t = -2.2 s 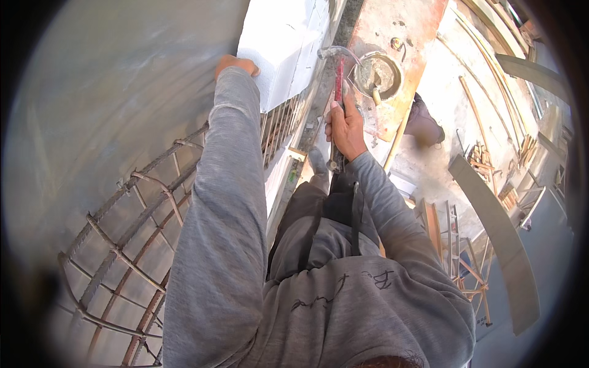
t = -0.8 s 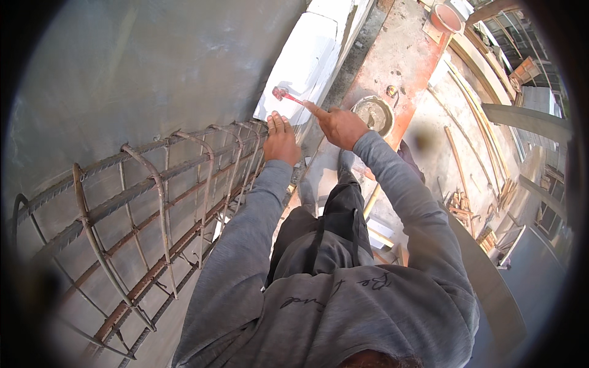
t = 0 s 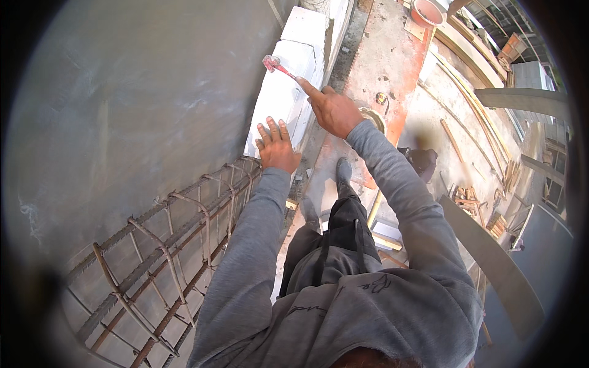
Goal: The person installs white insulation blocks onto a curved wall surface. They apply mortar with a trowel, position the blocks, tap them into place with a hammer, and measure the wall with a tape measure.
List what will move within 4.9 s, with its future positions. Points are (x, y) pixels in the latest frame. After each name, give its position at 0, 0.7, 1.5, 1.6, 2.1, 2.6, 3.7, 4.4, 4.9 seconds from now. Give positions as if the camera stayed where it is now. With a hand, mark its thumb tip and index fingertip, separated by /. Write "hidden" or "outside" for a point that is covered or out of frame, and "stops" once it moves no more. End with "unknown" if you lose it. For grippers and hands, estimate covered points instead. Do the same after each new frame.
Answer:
red-handled claw hammer: (290, 75) (294, 85) (313, 125) (337, 149) (347, 169) (312, 132) (285, 129) (288, 124) (292, 123)
left hand: (295, 153)/(280, 122) (294, 153)/(280, 122) (280, 148)/(279, 121) (281, 148)/(277, 121) (278, 144)/(274, 121) (269, 139)/(255, 117) (273, 139)/(249, 124) stops
right hand: (318, 106)/(304, 81) (317, 108)/(305, 87) (328, 155)/(331, 136) (342, 176)/(347, 161) (347, 186)/(351, 179) (315, 149)/(320, 136) (307, 163)/(303, 136) (307, 150)/(299, 128) (310, 148)/(300, 125)

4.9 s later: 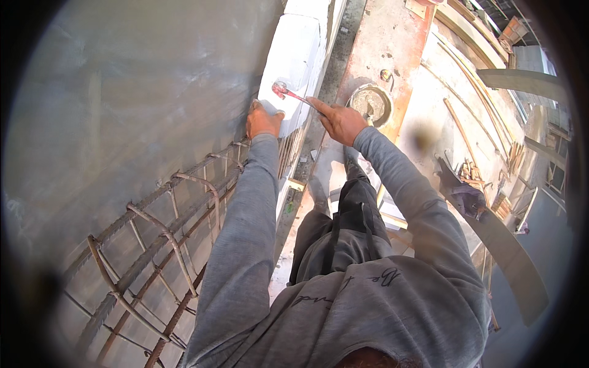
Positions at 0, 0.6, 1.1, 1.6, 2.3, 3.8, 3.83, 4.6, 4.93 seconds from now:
red-handled claw hammer: (297, 97) (301, 38) (318, 15) (297, 35) (286, 69) (287, 74) stops
wooden-handled trowel: (370, 114) (370, 114) (370, 114) (370, 114) (370, 114) (370, 114) (370, 114) (370, 114) (390, 84)
mortar bucket: (370, 105) (370, 105) (370, 105) (370, 105) (370, 105) (394, 82) (396, 75) (408, 16) (408, 16)
left hand: (280, 114)/(254, 103) (279, 115)/(252, 103) (278, 119)/(251, 106) (277, 121)/(251, 109) (271, 116)/(252, 107) (247, 141)/(236, 131) (248, 139)/(237, 130) (260, 156)/(239, 147) (259, 158)/(239, 151)
right hand: (319, 120)/(307, 97) (321, 66)/(314, 43) (326, 44)/(323, 22) (310, 76)/(307, 49) (287, 109)/(288, 84) (395, 75)/(396, 84) (397, 70)/(398, 79) outside outside

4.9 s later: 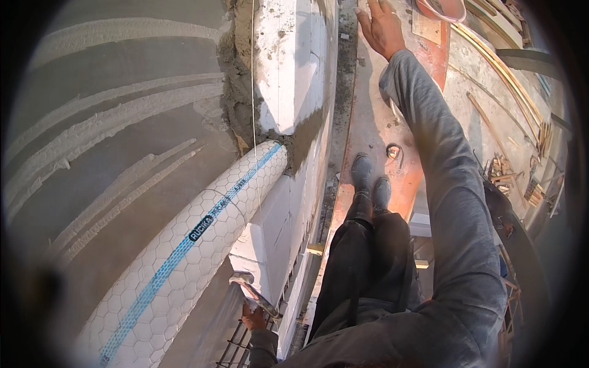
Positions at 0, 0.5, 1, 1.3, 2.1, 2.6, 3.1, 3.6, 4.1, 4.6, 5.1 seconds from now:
wooden-handled trowel: (403, 186) (426, 113) (428, 111) (425, 119) (432, 124) (310, 100) (317, 101) (350, 86) (431, 119) (394, 100) (312, 96)
left hand: (260, 306)/(245, 298) (275, 329)/(259, 322) (306, 300)/(301, 288) (310, 300)/(305, 287) (323, 295)/(316, 281) (332, 302)/(321, 287) (336, 303)/(326, 289) (330, 299)/(320, 285) (322, 297)/(316, 285) (329, 295)/(321, 284) (333, 299)/(324, 287)
right hand: (357, 18)/(367, 4) (427, 128)/(430, 122) (427, 121)/(432, 117) (433, 130)/(435, 126) (445, 154)/(443, 143) (351, 129)/(333, 113) (337, 125)/(322, 111) (376, 114)/(368, 99) (433, 125)/(436, 123) (423, 139)/(416, 121) (323, 117)/(323, 110)

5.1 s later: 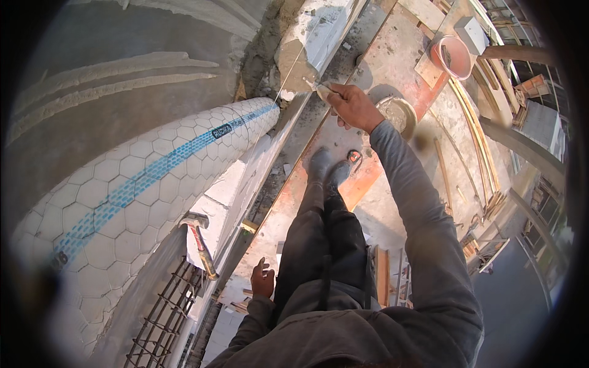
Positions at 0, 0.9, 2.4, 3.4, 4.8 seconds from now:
wooden-handled trowel: (308, 79) (330, 39) (343, 122) (396, 133) (384, 139)
left hand: (271, 270)/(263, 257) (270, 270)/(262, 256) (264, 268)/(257, 254) (264, 262)/(258, 248) (258, 221)/(261, 200)
right hand: (327, 95)/(326, 90) (346, 66)/(345, 54) (360, 148)/(364, 136) (403, 159)/(404, 149) (336, 282)/(343, 282)

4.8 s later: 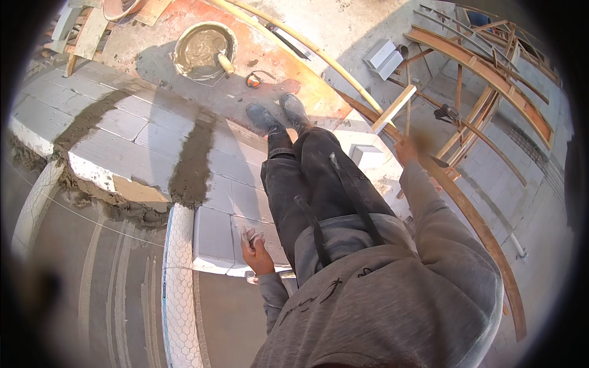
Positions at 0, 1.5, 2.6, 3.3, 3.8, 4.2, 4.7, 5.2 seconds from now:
short white block: (367, 156) (366, 157) (349, 216) (240, 209) (253, 207) (241, 214) (124, 262) (105, 256)
left hand: (259, 239)/(246, 228) (322, 172)/(312, 155) (330, 275)/(314, 240) (256, 286)/(195, 270) (251, 278)/(221, 246) (230, 287)/(201, 260) (141, 311)/(104, 330) (108, 280)/(99, 311)
right hand: (389, 145)/(395, 133) (379, 167)/(377, 160) (380, 173)/(333, 173) (296, 177)/(279, 155) (312, 184)/(281, 149) (288, 188)/(260, 162) (274, 160)/(258, 136) (368, 118)/(360, 114)

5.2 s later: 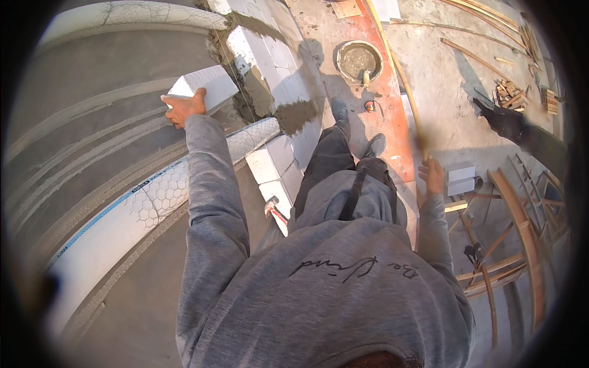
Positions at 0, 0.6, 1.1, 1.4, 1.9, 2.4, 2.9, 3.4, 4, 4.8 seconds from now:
short white block: (204, 89) (235, 96) (250, 101) (251, 101) (252, 100) (250, 103) (250, 103) (250, 101) (246, 107) (246, 107)
left hand: (204, 92)/(161, 100) (235, 100)/(199, 97) (250, 106)/(217, 101) (253, 107)/(220, 100) (256, 108)/(221, 99) (242, 100)/(218, 100) (242, 103)/(218, 102) (241, 100)/(217, 99) (271, 124)/(251, 112) (291, 205)/(288, 205)
right hand: (430, 155)/(426, 156) (417, 153)/(417, 152) (411, 154)/(412, 153) (407, 152)/(408, 150) (357, 128)/(359, 125) (284, 114)/(287, 109) (249, 120)/(260, 113) (267, 89)/(272, 85) (320, 127)/(323, 122) (311, 218)/(302, 201)

